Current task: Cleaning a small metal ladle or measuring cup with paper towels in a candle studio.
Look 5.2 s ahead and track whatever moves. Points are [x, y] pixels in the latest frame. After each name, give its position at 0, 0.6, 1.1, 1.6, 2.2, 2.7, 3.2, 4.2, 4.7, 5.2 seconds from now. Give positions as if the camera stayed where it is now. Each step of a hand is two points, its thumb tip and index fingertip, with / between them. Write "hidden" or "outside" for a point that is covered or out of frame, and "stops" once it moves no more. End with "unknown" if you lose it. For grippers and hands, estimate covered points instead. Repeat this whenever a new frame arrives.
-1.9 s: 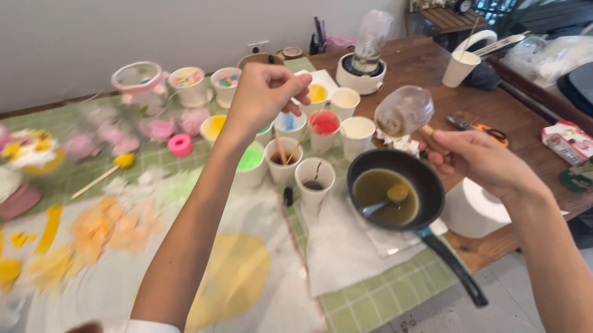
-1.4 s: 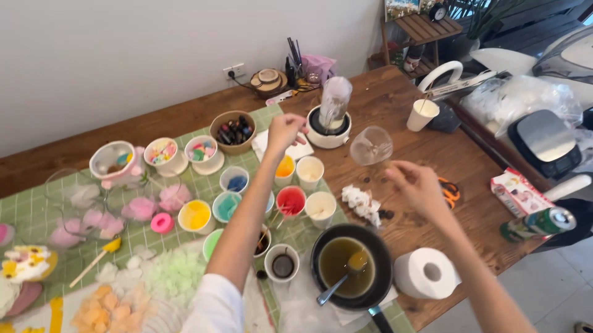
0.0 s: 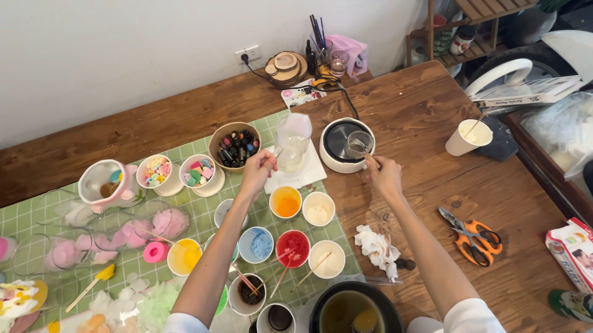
small glass cup with wooden handle: [359, 144] [356, 145] [357, 146] [358, 146] [352, 141] [352, 140] [351, 139] [350, 139] stops
tall clear measuring beaker: [293, 144] [279, 149] stops
left hand: [273, 160]/[276, 162] [270, 175]/[271, 179] [267, 176]/[265, 168] [259, 168]/[257, 159] [259, 153]/[258, 145] [257, 156]/[256, 149] [262, 158]/[262, 150] [268, 157]/[268, 149] [269, 156]/[269, 147] [279, 151]/[280, 143]
right hand: [368, 160]/[370, 159] [393, 157]/[387, 161] [365, 170]/[369, 173] [368, 171]/[373, 167] [364, 161]/[370, 157] [368, 157]/[371, 155] [368, 152]/[366, 157] [365, 142]/[369, 151] [360, 143]/[366, 153] [362, 148]/[364, 153]

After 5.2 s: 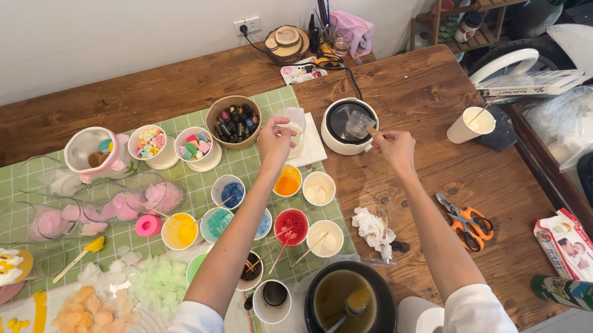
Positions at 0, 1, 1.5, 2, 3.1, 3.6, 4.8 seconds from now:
small glass cup with wooden handle: [359, 125] [356, 127] [361, 128] [362, 124] [362, 121] [363, 118] [380, 268]
left hand: [287, 130]/[288, 121] [290, 136]/[291, 127] [291, 139]/[292, 130] [290, 139]/[292, 130] [292, 138]/[294, 130] [294, 142]/[296, 133] outside
right hand: [374, 133]/[375, 139] [377, 145]/[383, 134] [379, 149]/[385, 140] [375, 146]/[379, 141] [376, 143]/[371, 146] [384, 143]/[389, 135] outside

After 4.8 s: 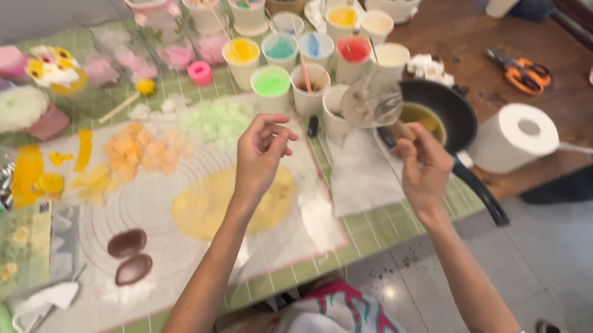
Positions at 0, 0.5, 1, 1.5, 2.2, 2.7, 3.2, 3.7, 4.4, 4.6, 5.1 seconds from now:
small glass cup with wooden handle: [372, 102] [339, 167] [320, 163] [320, 163] [320, 163] [320, 163] [320, 163] [320, 163] [320, 163] [320, 163] [321, 157]
white paper roll: [515, 138] [515, 138] [515, 138] [465, 138] [253, 185] [228, 146] [350, 154] [429, 159] stops
torn piece of white paper towel: hidden hidden hidden hidden hidden [219, 274] [222, 227] [244, 215] [285, 226] [279, 222] [257, 166]
left hand: [285, 134]/[288, 121] [281, 187]/[282, 177] [282, 190]/[284, 181] [279, 187]/[280, 179] [276, 229]/[204, 146] [214, 269]/[232, 224] [218, 215]/[222, 197] [244, 200]/[244, 186] [274, 223]/[255, 208] [270, 218]/[273, 200] [248, 168]/[251, 155]
right hand: [405, 140]/[410, 125] [363, 191]/[368, 182] [445, 129]/[443, 128] [485, 131]/[491, 143] [321, 134]/[317, 108] [290, 100]/[294, 84] unknown

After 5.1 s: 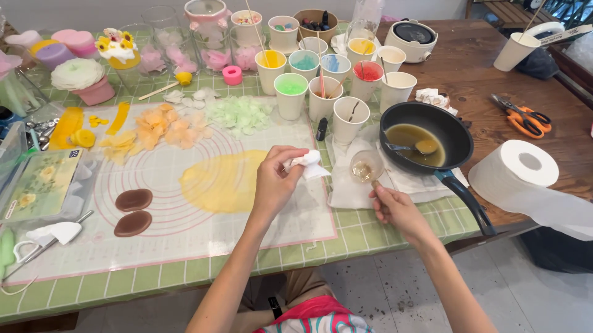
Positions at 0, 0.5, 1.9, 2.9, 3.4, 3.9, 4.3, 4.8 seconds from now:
small glass cup with wooden handle: [365, 167] [357, 156] [350, 157] [344, 154] [353, 155] [355, 162] stops
torn piece of white paper towel: [311, 166] [348, 166] [353, 161] [346, 163] [324, 157] [324, 173] [332, 180] [328, 169]
left hand: [302, 166]/[308, 154] [340, 157]/[334, 155] [343, 162]/[352, 158] [338, 168]/[345, 162] [315, 164]/[320, 153] [312, 166]/[317, 151] [314, 165]/[324, 165] [323, 175]/[323, 155]
right hand: [378, 191]/[367, 201] [367, 183]/[361, 190] [355, 187]/[357, 180] [354, 185]/[355, 179] [366, 180]/[361, 186] [367, 186]/[357, 194] [369, 186]/[357, 193] [366, 190]/[356, 194]

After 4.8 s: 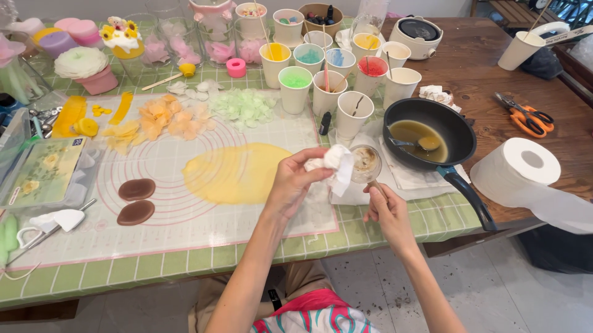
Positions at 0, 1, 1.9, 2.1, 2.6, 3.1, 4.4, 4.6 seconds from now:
small glass cup with wooden handle: [364, 164] [355, 178] [352, 183] [350, 187] [349, 185] [344, 187] [375, 136] [377, 136]
torn piece of white paper towel: [335, 166] [350, 187] [352, 187] [345, 191] [348, 188] [340, 188] [326, 176] [325, 174]
left hand: [329, 173]/[330, 153] [341, 185]/[351, 184] [343, 190]/[348, 184] [338, 191]/[345, 187] [342, 192]/[344, 187] [342, 193]/[350, 186] [319, 178]/[322, 166] [314, 172]/[325, 164]
right hand: [372, 189]/[362, 193] [372, 197]/[368, 202] [368, 197]/[370, 206] [367, 200]/[366, 208] [366, 204]/[371, 209] [352, 210]/[360, 211] [371, 167]/[351, 173] [371, 166]/[354, 171]

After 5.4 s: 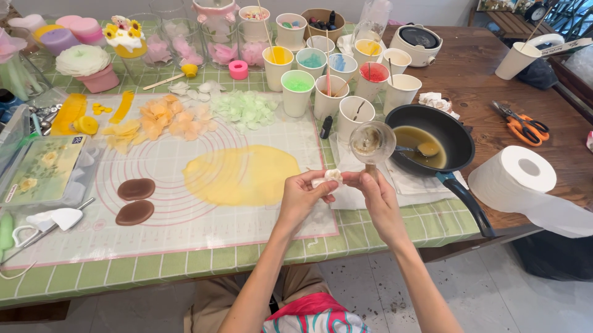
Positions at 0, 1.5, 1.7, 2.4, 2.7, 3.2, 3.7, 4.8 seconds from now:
small glass cup with wooden handle: [372, 142] [344, 167] [338, 168] [344, 168] [339, 170] [343, 169] [353, 167] [353, 178]
torn piece of white paper towel: [331, 179] [341, 177] [334, 173] [341, 179] [336, 173] [343, 180] [327, 174] [349, 174]
left hand: [334, 183]/[335, 173] [341, 178]/[345, 172] [336, 175]/[337, 170] [339, 180]/[345, 176] [337, 176]/[340, 170] [340, 179]/[345, 175] [321, 186]/[331, 172] [353, 175]/[351, 175]
right hand: [367, 175]/[349, 173] [351, 198]/[358, 199] [346, 198]/[352, 198] [349, 196]/[358, 200] [348, 196]/[356, 198] [347, 198]/[356, 205] [358, 192]/[363, 205] [356, 201]/[362, 209]

